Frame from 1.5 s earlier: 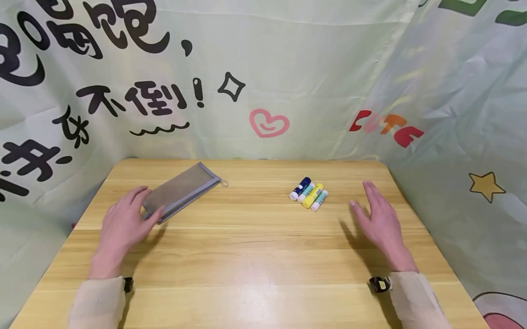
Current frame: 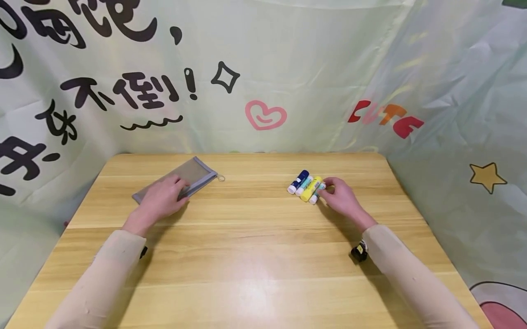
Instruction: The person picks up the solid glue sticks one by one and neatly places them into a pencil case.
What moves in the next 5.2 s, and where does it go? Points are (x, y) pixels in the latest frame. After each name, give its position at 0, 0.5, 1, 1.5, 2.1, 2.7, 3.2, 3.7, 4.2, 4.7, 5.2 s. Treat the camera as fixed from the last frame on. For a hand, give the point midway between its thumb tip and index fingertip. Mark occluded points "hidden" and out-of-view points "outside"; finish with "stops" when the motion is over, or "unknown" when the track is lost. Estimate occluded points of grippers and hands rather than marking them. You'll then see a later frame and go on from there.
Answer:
gray mesh pencil case: (176, 183) (177, 182) (178, 184) (189, 196) (201, 201) (212, 206) (220, 210) (225, 211) (228, 213) (225, 211) (225, 210)
teal and white glue stick: (318, 193) (318, 193) (322, 194) (322, 192) (301, 190) (277, 191) (261, 195) (246, 199) (239, 203) (233, 206) hidden
left hand: (191, 194) (189, 192) (191, 191) (197, 191) (211, 191) (223, 192) (231, 196) (238, 199) (239, 198) (234, 194) (230, 193)
right hand: (326, 186) (324, 188) (326, 188) (329, 185) (309, 183) (283, 185) (265, 189) (250, 192) (244, 197) (238, 198) (233, 206)

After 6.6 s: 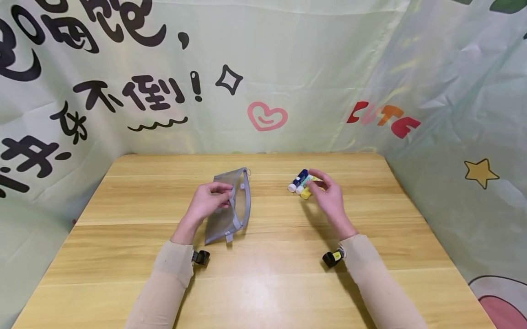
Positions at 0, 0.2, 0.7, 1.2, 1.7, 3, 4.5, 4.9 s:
yellow glue stick: (310, 189) (310, 189) (310, 189) (311, 187) (310, 187) (298, 184) (244, 199) (240, 199)
right hand: (313, 177) (324, 177) (325, 178) (320, 178) (319, 178) (307, 176) (251, 190) (244, 191)

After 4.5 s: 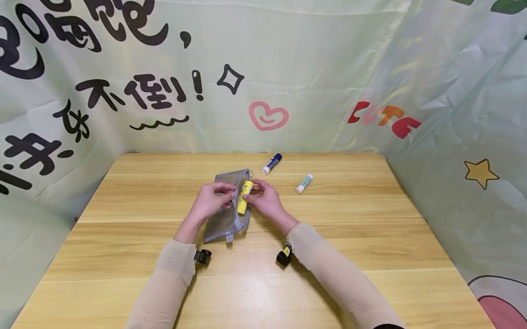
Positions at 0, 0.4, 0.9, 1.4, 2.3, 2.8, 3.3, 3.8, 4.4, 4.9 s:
yellow glue stick: (245, 197) (240, 198) (234, 200) hidden hidden hidden hidden hidden hidden hidden
navy and white glue stick: (272, 164) (272, 164) (272, 164) (272, 164) (272, 164) (272, 164) (272, 164) (272, 164) (262, 157) (261, 157)
right hand: (251, 189) (245, 190) (241, 196) (236, 203) (248, 197) (265, 173) (275, 156) (275, 149) (271, 148) (267, 151)

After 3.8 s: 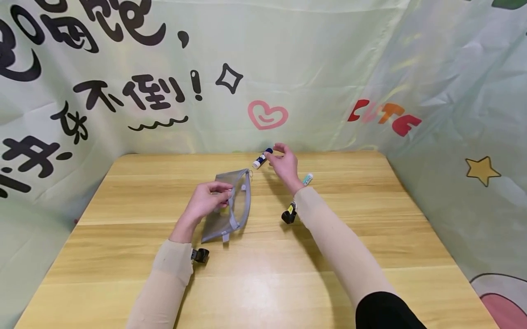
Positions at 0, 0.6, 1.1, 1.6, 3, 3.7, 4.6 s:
navy and white glue stick: (263, 158) (262, 157) (261, 157) (261, 156) (266, 172) (266, 178) (247, 195)
right hand: (274, 148) (270, 148) (267, 150) (267, 154) (273, 165) (272, 173) (249, 191)

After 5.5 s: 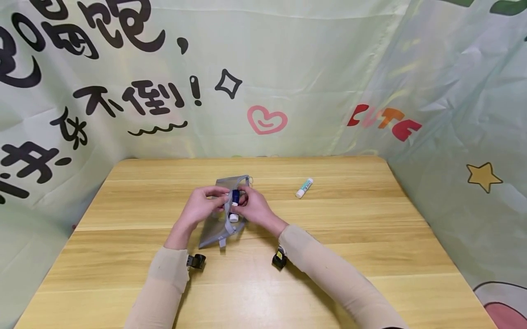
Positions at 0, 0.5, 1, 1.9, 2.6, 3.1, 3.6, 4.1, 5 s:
right hand: (238, 199) (237, 203) (240, 203) (261, 192) (295, 180) (312, 177) (316, 180) (312, 182) (306, 183)

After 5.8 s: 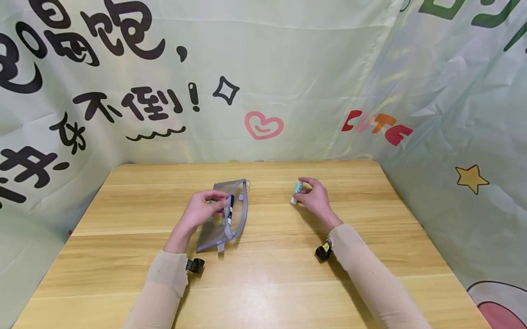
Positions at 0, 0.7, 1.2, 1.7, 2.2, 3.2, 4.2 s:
teal and white glue stick: (296, 192) (285, 194) (273, 196) (261, 198) (250, 201) (236, 208) (236, 212)
right hand: (302, 187) (291, 189) (278, 192) (265, 195) (254, 198) (239, 205) (243, 204)

